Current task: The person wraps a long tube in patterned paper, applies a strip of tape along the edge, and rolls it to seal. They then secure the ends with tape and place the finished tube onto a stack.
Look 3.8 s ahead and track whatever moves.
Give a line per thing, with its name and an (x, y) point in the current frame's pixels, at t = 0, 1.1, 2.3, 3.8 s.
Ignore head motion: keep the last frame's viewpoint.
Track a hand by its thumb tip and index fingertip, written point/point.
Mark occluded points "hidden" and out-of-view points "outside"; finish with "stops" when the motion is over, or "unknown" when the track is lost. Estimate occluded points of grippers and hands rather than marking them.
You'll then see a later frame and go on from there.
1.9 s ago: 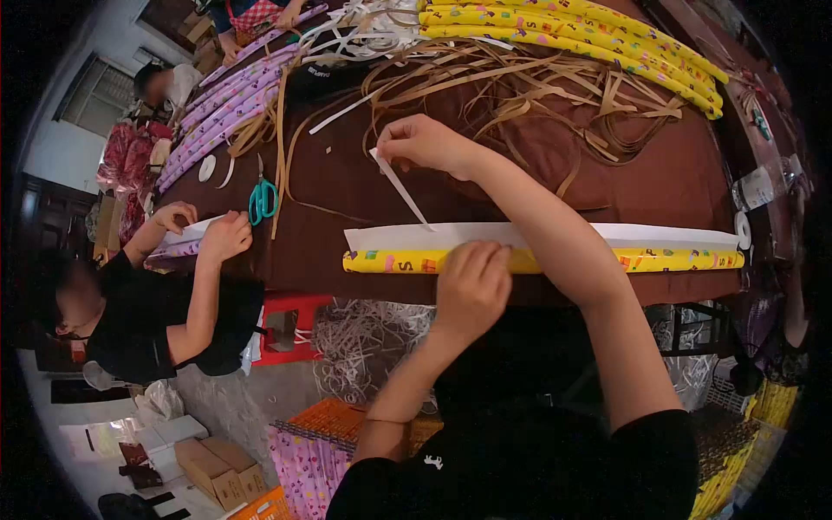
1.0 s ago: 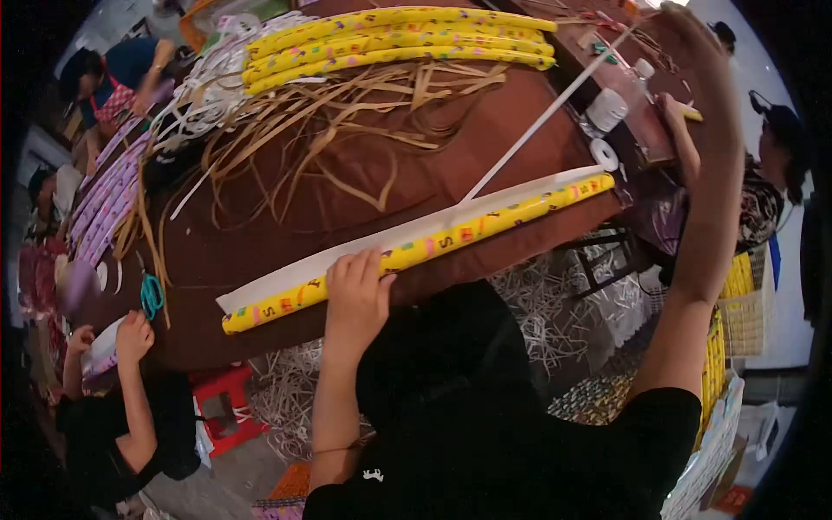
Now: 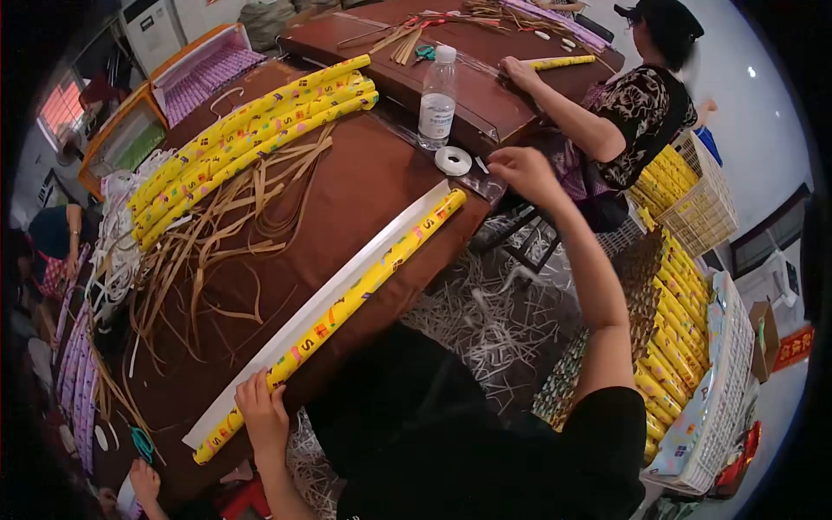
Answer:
yellow patterned paper tube: (338, 313) (331, 320) (283, 362) (262, 379)
right hand: (492, 168)/(491, 160) (442, 191)/(443, 191) (259, 327)/(231, 323) (179, 341)/(179, 345)

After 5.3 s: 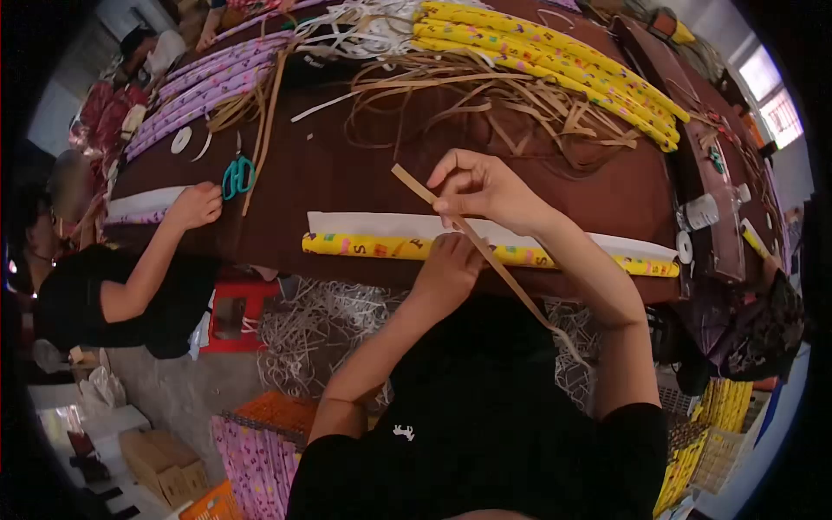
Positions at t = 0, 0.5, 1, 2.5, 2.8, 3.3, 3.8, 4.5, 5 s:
yellow patterned paper tube: (499, 253) (480, 247) stops
long brown paper strip: (501, 269) (461, 223) (457, 245) (452, 252) (454, 252) (449, 245) stops
left hand: (479, 265)/(483, 242) (470, 272)/(471, 243) (368, 248)/(366, 238) (296, 231)/(293, 224) (293, 230)/(291, 225) (307, 221)/(300, 212) stops
right hand: (438, 206)/(436, 193) (410, 168)/(409, 167) (405, 236)/(400, 230) (408, 238)/(396, 227) (407, 241)/(392, 228) (397, 222)/(386, 215) stops

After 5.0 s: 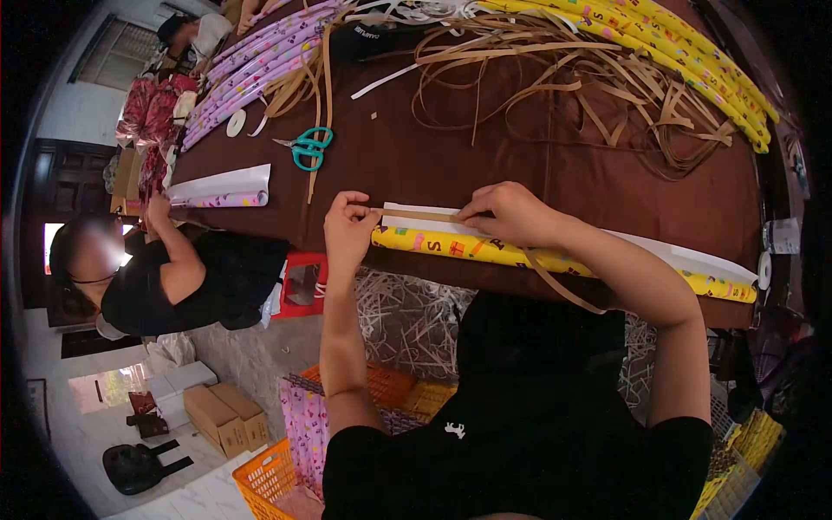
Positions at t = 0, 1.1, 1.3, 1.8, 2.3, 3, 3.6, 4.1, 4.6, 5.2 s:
yellow patterned paper tube: (568, 263) (568, 263) (568, 263) (566, 262) (567, 262) (577, 264) (594, 264) (590, 262) (589, 266) (622, 270)
long brown paper strip: (525, 251) (520, 255) (519, 255) (518, 256) (517, 258) (538, 245) (553, 240) (551, 238) (548, 238) (567, 240)
left hand: (377, 210)/(365, 198) (367, 210)/(356, 201) (373, 213)/(372, 205) (419, 234)/(414, 220) (456, 242)/(448, 221) (454, 241)/(448, 221) (451, 240)/(448, 221) (459, 240)/(451, 220) (578, 255)/(575, 235) (573, 260)/(574, 235)
right hand: (472, 225)/(460, 218) (473, 226)/(462, 218) (473, 226)/(463, 222) (474, 226)/(463, 219) (480, 229)/(463, 217) (571, 243)/(571, 225) (592, 236)/(604, 213) (590, 237)/(601, 213) (591, 235)/(601, 213) (673, 267)/(679, 241)

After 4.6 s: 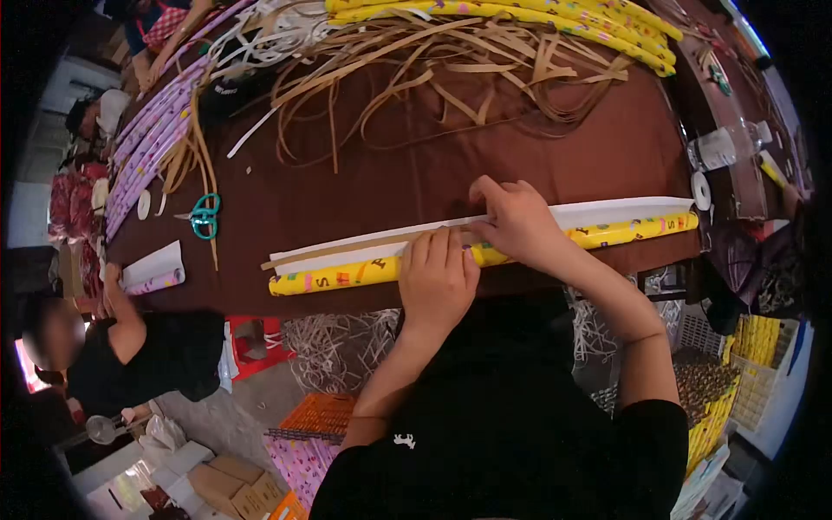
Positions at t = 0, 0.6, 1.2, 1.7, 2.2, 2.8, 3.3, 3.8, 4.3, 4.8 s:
yellow patterned paper tube: (489, 253) (521, 247) (550, 248) (546, 247) (545, 248) (551, 250) (545, 250) (487, 257) (476, 256) (484, 258)
long brown paper strip: (465, 227) (485, 223) (482, 223) (477, 218) (478, 219) (478, 215) (477, 218) (477, 218) (473, 224) (475, 237)
left hand: (464, 250)/(455, 231) (462, 256)/(456, 231) (439, 264)/(436, 238) (437, 265)/(434, 238) (437, 263)/(434, 237) (438, 264)/(434, 236) (438, 271)/(434, 253) (456, 285)/(443, 255) (450, 283)/(438, 259) (449, 279)/(438, 268)
right hand: (477, 224)/(479, 199) (577, 230)/(577, 200) (695, 229)/(694, 232) (676, 212)/(678, 214) (672, 212)/(675, 210) (674, 212)/(687, 201) (688, 210)/(693, 199) (580, 223)/(577, 193) (542, 244)/(549, 234) (552, 258)/(549, 243)

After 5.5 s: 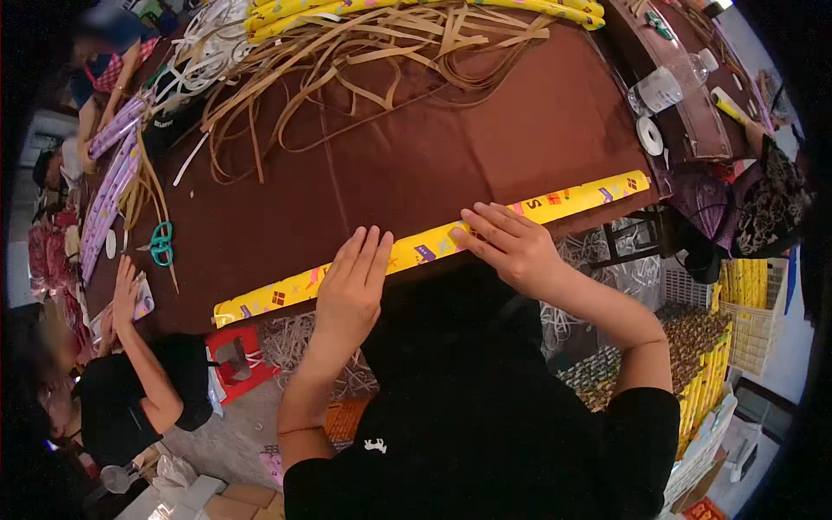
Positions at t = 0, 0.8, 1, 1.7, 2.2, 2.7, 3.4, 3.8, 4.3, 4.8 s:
yellow patterned paper tube: (432, 244) (479, 232) (481, 231) (502, 225) (502, 222) (503, 223) (494, 217) (486, 222) (478, 224) (469, 227)
left hand: (365, 275)/(386, 235) (365, 276)/(397, 243) (360, 280)/(393, 243) (360, 281)/(390, 244) (360, 280)/(387, 245) (357, 278)/(387, 243) (357, 275)/(390, 230) (363, 268)/(391, 227) (371, 266)/(382, 222) (390, 248)/(366, 207)
right hand: (484, 252)/(459, 228) (518, 253)/(522, 236) (600, 226)/(595, 223) (650, 194)/(651, 192) (655, 188)/(649, 193) (652, 189)/(654, 191) (645, 175)/(640, 174) (656, 175)/(647, 174) (648, 179)/(643, 182) (647, 180)/(644, 183)

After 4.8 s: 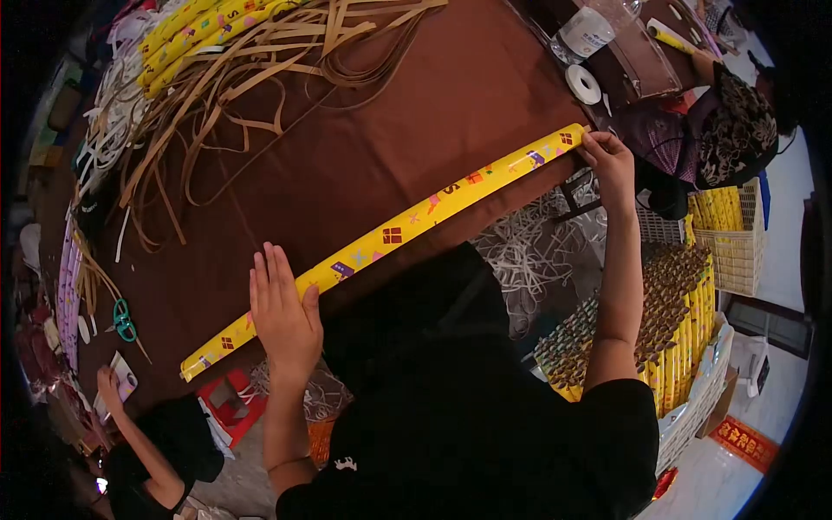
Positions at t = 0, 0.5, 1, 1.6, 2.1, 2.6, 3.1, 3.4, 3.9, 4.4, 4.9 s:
yellow patterned paper tube: (387, 238) (398, 229) (396, 233) (389, 233) (411, 222) (413, 221) (411, 219) (411, 218) (423, 212) (399, 223) (400, 222)
left hand: (311, 282)/(277, 247) (311, 283)/(277, 247) (306, 282)/(279, 245) (367, 258)/(335, 214) (378, 233)/(344, 197) (374, 235)/(342, 198) unknown
right hand: (588, 133)/(585, 137) (593, 143)/(607, 135) (440, 242)/(425, 199) (431, 269)/(416, 210) (413, 285)/(417, 206) (557, 165)/(587, 121) (602, 139)/(603, 130) (585, 138)/(598, 131) (584, 135)/(595, 128) (574, 147)/(594, 135) (447, 239)/(444, 205)

